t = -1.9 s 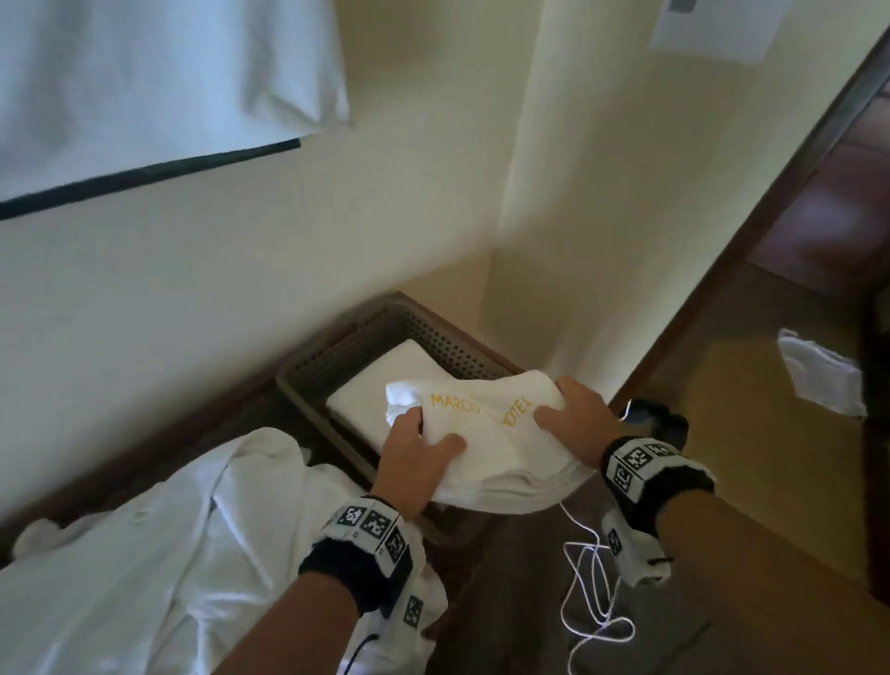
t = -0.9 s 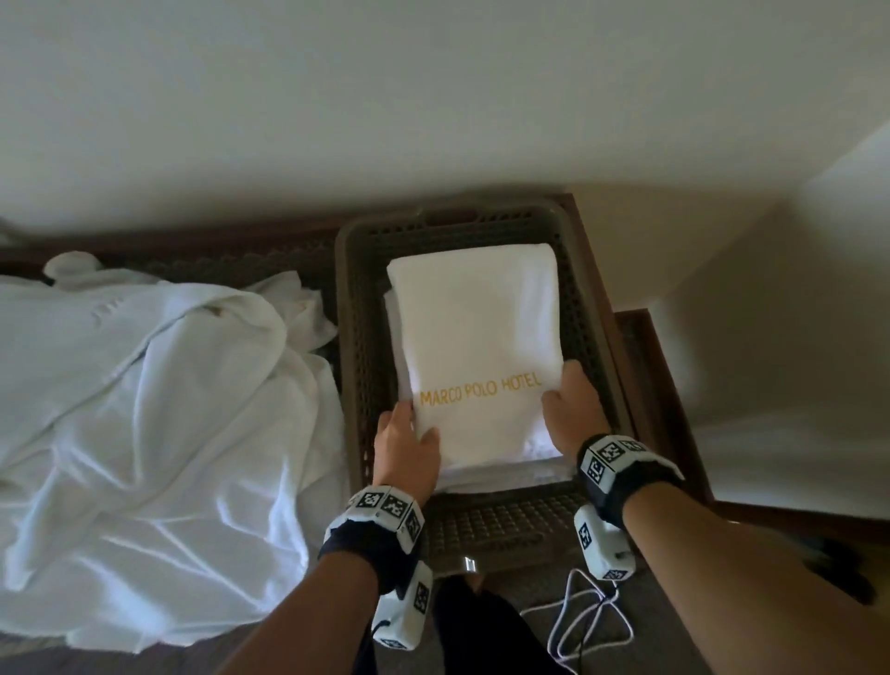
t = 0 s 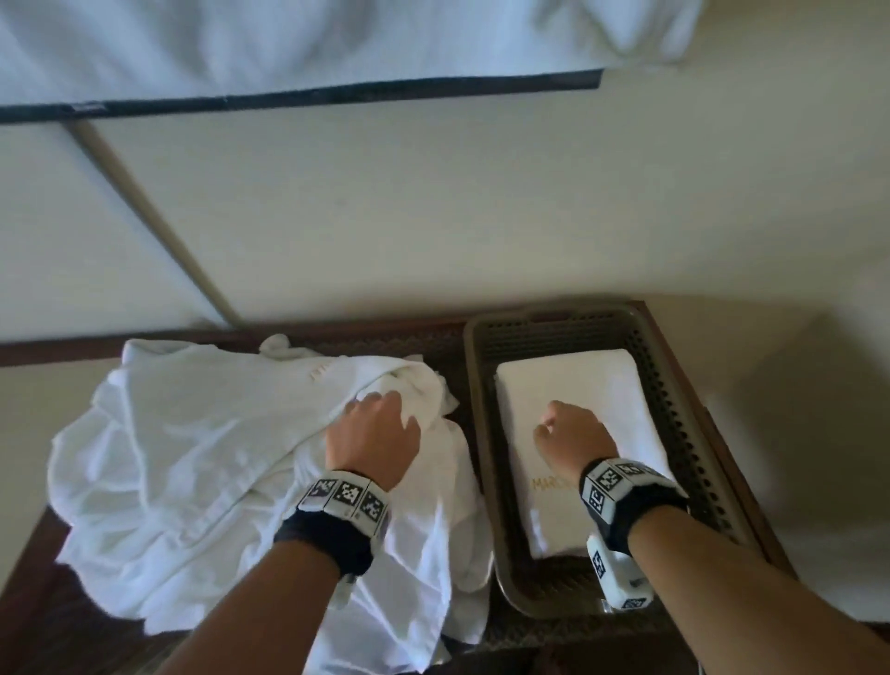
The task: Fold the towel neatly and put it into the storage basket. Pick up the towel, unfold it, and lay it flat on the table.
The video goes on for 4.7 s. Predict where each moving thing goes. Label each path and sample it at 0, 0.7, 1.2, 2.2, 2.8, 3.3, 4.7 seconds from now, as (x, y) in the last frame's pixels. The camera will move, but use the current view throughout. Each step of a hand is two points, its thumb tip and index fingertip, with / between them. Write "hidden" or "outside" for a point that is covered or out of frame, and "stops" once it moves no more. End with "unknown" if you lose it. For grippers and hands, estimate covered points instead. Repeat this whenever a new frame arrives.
white hotel towel with gold lettering: (271, 466) (164, 519) outside hidden hidden hidden hidden
left hand: (415, 409)/(400, 406) (161, 374)/(118, 406) outside unknown
right hand: (542, 423)/(543, 423) (293, 406)/(317, 371) (314, 451)/(327, 447) unknown

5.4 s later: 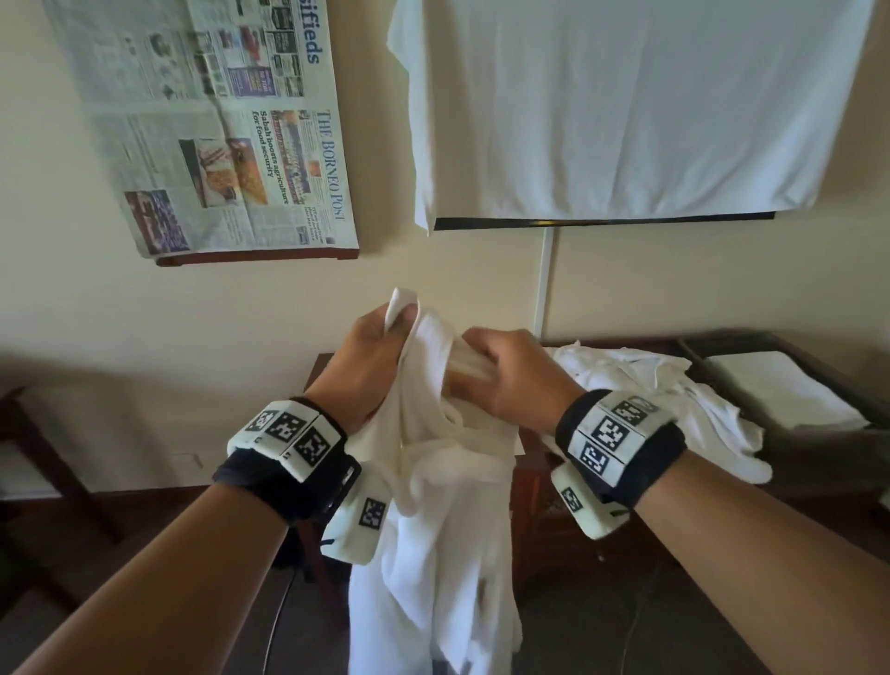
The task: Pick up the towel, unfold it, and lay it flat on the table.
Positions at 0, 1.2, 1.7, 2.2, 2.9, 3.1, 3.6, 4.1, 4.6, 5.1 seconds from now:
white hotel towel with gold lettering: (438, 494) (571, 433) (626, 359) (494, 271) (382, 366) (368, 387) (409, 399) (490, 454) (545, 457) (548, 433)
left hand: (418, 301)/(432, 339) (542, 303)/(555, 313) (547, 179)/(538, 203) (464, 125)/(465, 141) (395, 218)/(392, 254) (379, 217)/(380, 244) (343, 173)/(350, 197) (504, 297)/(508, 311) (547, 297)/(554, 311) (527, 255)/(532, 270)
right hand: (445, 377)/(468, 379) (662, 369)/(675, 378) (630, 159)/(620, 158) (474, 101)/(467, 104) (394, 205)/(401, 208) (392, 241)/(401, 247) (530, 436)/(530, 431) (528, 349)/(526, 359) (559, 311)/(553, 343) (593, 457)/(585, 461)

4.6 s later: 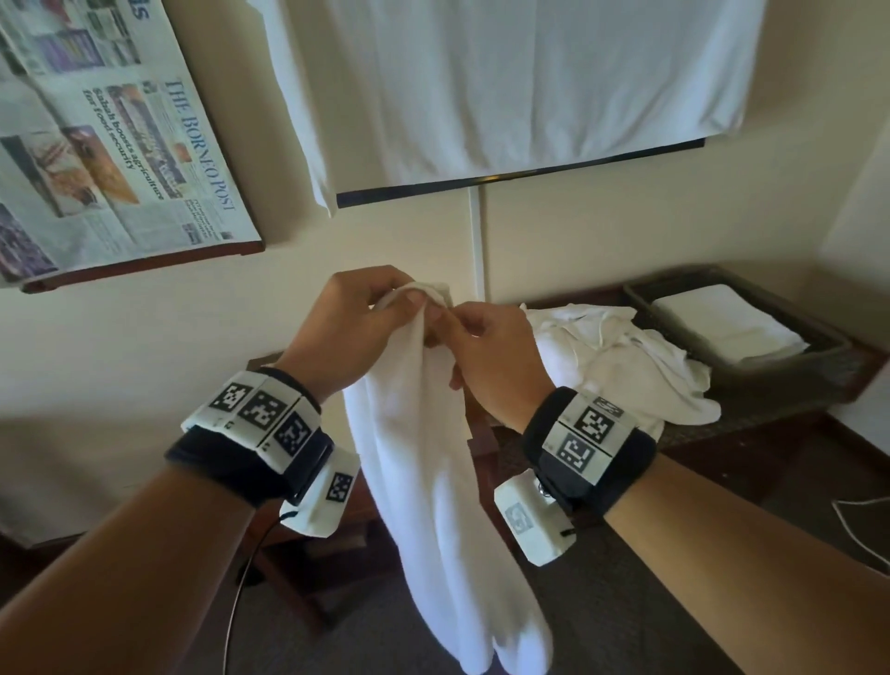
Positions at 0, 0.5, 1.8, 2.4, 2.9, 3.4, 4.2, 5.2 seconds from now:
white hotel towel with gold lettering: (434, 487) (447, 449) (410, 433) (390, 519) (287, 480) (277, 412) (201, 451) (235, 505)
left hand: (416, 290)/(426, 306) (386, 241)/(394, 258) (368, 372)/(357, 409) (386, 334)/(344, 366) (235, 483)/(232, 508) (153, 547)/(160, 549) (123, 407)/(112, 396) (62, 498)/(34, 498)
right hand: (434, 305)/(437, 342) (510, 459)/(504, 463) (385, 184)/(362, 191) (420, 378)/(398, 388) (291, 283)/(287, 290) (277, 239)/(280, 243) (193, 255)/(192, 272) (346, 347)/(340, 357)

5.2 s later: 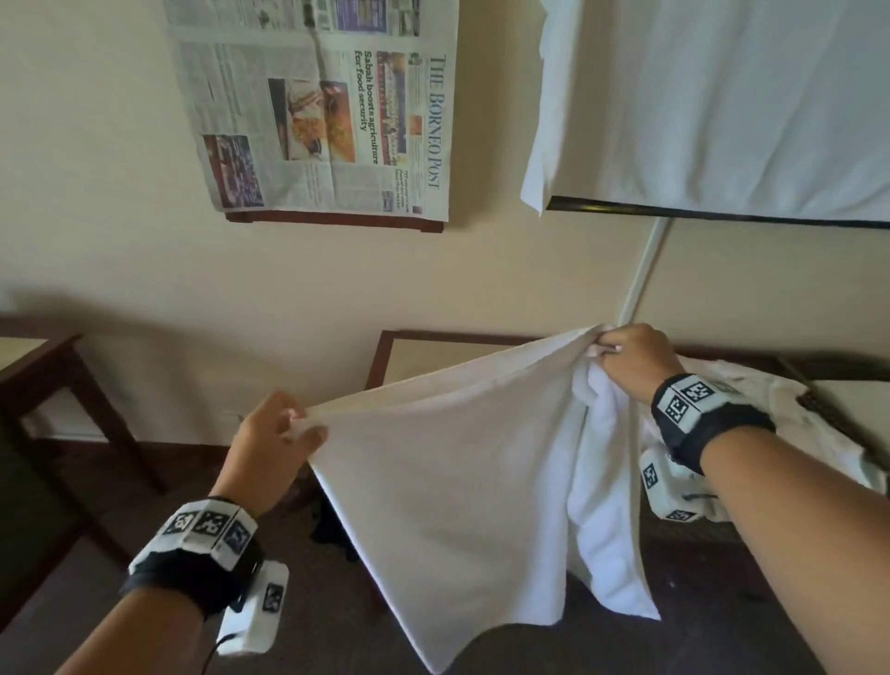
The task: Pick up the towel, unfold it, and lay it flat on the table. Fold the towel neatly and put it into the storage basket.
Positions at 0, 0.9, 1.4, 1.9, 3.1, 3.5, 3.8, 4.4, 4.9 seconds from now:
white hotel towel with gold lettering: (480, 487) (501, 494) (495, 412) (489, 373) (483, 410) (484, 413) (483, 398) (485, 412) (491, 408)
left hand: (321, 430)/(306, 424) (285, 368)/(275, 391) (314, 324)/(331, 315) (370, 277)/(371, 276) (425, 430)/(409, 412) (428, 410)/(416, 388) (428, 394)/(413, 375) (367, 509)/(394, 470) (364, 461)/(371, 464)
right hand: (603, 358)/(596, 367) (789, 413)/(785, 406) (692, 337)/(691, 337) (601, 291)/(605, 298) (582, 447)/(585, 424) (562, 428)/(580, 404) (566, 413)/(579, 396) (624, 509)/(586, 468) (637, 473)/(624, 476)

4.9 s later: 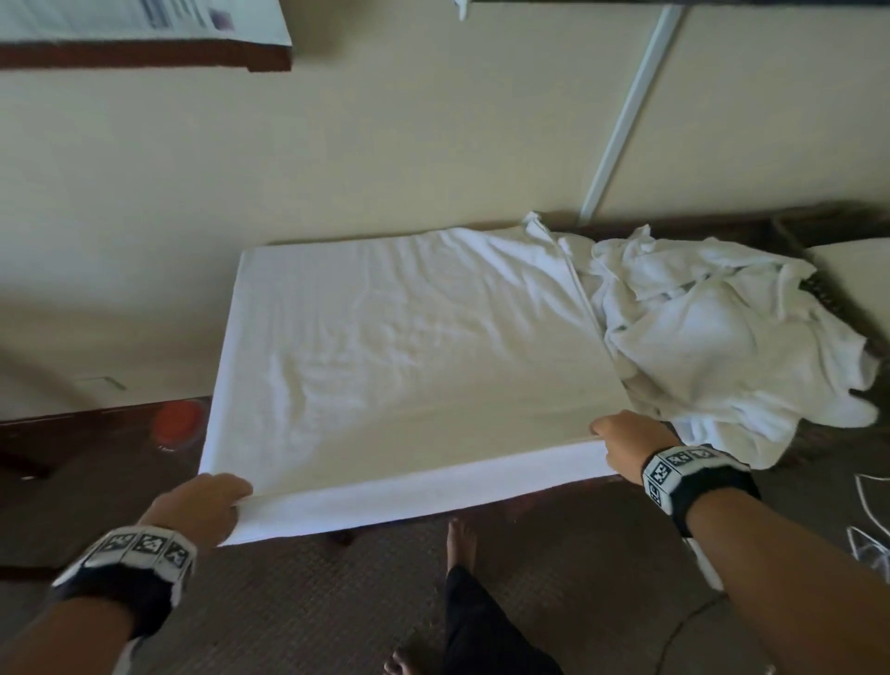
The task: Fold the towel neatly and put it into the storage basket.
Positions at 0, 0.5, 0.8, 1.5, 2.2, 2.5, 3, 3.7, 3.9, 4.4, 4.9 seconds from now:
white hotel towel with gold lettering: (417, 376) (412, 326) (406, 324) (416, 390) (430, 358) (425, 348) (420, 363) (411, 403) (407, 388) (405, 395) (427, 354)
left hand: (233, 497)/(252, 488) (218, 326)/(235, 329) (295, 370)/(282, 333) (307, 432)/(298, 416) (335, 279)/(338, 249) (322, 269)/(313, 257) (305, 290)/(286, 290) (286, 511)/(305, 451) (297, 468)/(306, 419) (398, 431)/(375, 397) (419, 404)/(388, 386)
right hand: (621, 441)/(602, 441) (570, 289)/(561, 287) (544, 334)/(545, 326) (558, 393)/(568, 397) (529, 273)/(509, 250) (519, 253)/(516, 244) (549, 275)/(554, 266) (578, 442)/(544, 403) (568, 412)/(540, 390) (586, 395)/(613, 373) (589, 294)/(601, 273)

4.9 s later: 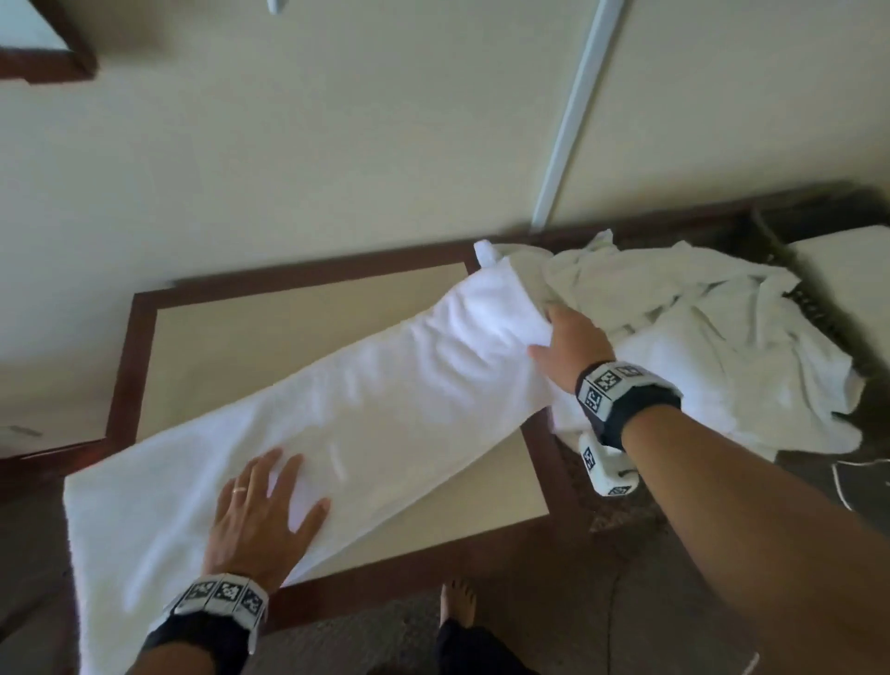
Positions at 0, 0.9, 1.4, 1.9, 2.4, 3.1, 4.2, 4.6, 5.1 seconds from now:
white hotel towel with gold lettering: (334, 438) (382, 413) (391, 404) (392, 408) (425, 368) outside outside outside outside
left hand: (325, 504)/(295, 472) (267, 474)/(273, 450) (300, 458)/(324, 447) (337, 428)/(305, 405) (393, 378)/(374, 350) outside outside outside/(877, 321) outside/(879, 290)
right hand: (533, 345)/(547, 316) (396, 517)/(391, 483) (461, 506)/(441, 480) (425, 467)/(471, 458) (467, 401)/(496, 385) outside outside outside outside

